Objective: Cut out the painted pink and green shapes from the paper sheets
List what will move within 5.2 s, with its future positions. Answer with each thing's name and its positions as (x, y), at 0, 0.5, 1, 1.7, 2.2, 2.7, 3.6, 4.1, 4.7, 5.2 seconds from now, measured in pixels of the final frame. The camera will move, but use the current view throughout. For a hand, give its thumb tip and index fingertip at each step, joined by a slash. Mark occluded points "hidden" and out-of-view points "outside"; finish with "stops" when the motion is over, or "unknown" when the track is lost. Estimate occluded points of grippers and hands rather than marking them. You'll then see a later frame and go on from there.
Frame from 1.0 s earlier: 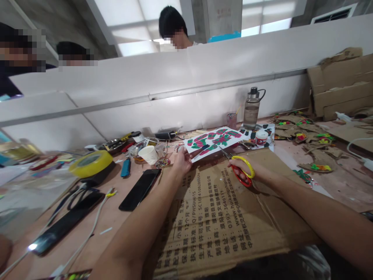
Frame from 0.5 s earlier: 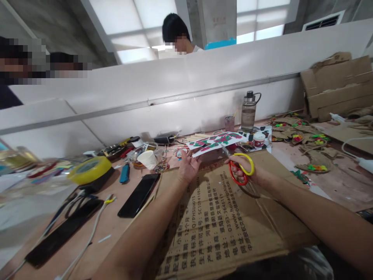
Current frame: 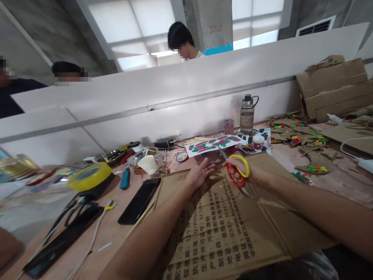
scissors with yellow and red handles: (232, 165) (227, 177) (229, 174) (227, 174) (227, 173) (227, 172) (229, 171) stops
paper sheet with many pink and green shapes: (214, 144) (208, 150) (210, 150) (210, 151) (212, 150) stops
left hand: (207, 157)/(209, 159) (211, 157)/(208, 160) (214, 158)/(212, 160) (215, 158)/(212, 162) stops
right hand: (221, 159)/(227, 168) (217, 176)/(226, 184) (219, 170)/(225, 180) (218, 172)/(226, 183) (218, 168)/(225, 178) (217, 170)/(226, 178) (219, 170)/(228, 176) stops

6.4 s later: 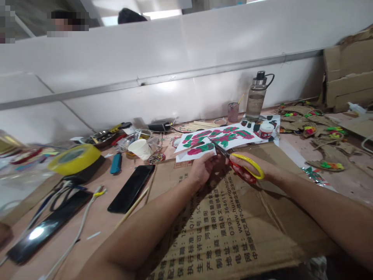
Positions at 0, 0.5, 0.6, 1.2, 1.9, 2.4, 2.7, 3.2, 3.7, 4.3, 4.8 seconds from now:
scissors with yellow and red handles: (235, 161) (236, 160) (235, 160) (235, 160) (235, 162) (241, 166) (240, 162) (235, 157) (234, 153) stops
right hand: (227, 161)/(231, 168) (227, 160)/(229, 167) (226, 161)/(228, 167) (227, 158)/(229, 167) (225, 163)/(231, 168) (228, 164)/(240, 176) (225, 158)/(242, 174) (222, 151)/(241, 167) (222, 152)/(231, 162) (225, 153)/(231, 161) (224, 153)/(235, 160)

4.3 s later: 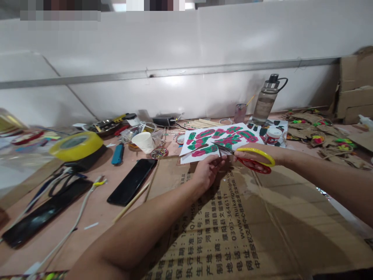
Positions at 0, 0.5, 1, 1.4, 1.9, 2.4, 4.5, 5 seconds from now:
scissors with yellow and red handles: (242, 156) (242, 155) (242, 155) (243, 155) hidden hidden (238, 159) (237, 162)
left hand: (219, 156)/(218, 155) (219, 156)/(217, 154) (219, 157)/(218, 154) (219, 157)/(217, 155) (219, 157)/(216, 155) (218, 158)/(216, 155) (210, 163)/(208, 158) (210, 159)/(208, 156)

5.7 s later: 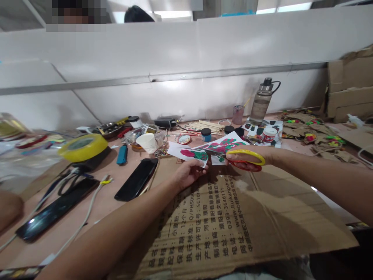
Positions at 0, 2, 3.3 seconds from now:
small paper strip with one pink and green shape: (189, 154) (191, 169) (242, 130)
left hand: (204, 166)/(203, 162) (209, 180)/(209, 172) (259, 142)/(247, 141)

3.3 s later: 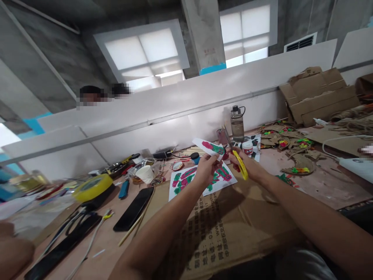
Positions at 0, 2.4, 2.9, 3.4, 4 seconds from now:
small paper strip with one pink and green shape: (210, 148) (203, 146) stops
left hand: (223, 154)/(217, 156) (213, 153)/(210, 150) stops

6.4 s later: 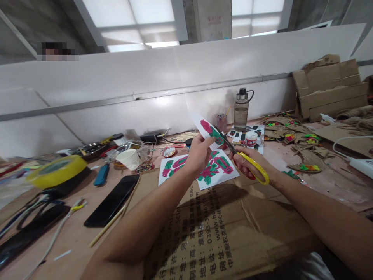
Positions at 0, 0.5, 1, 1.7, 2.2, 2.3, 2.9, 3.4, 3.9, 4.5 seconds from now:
small paper strip with one pink and green shape: (209, 130) (208, 131) (210, 131) (210, 131) (211, 132) (212, 132) (212, 132) (212, 133) (211, 133) (214, 135)

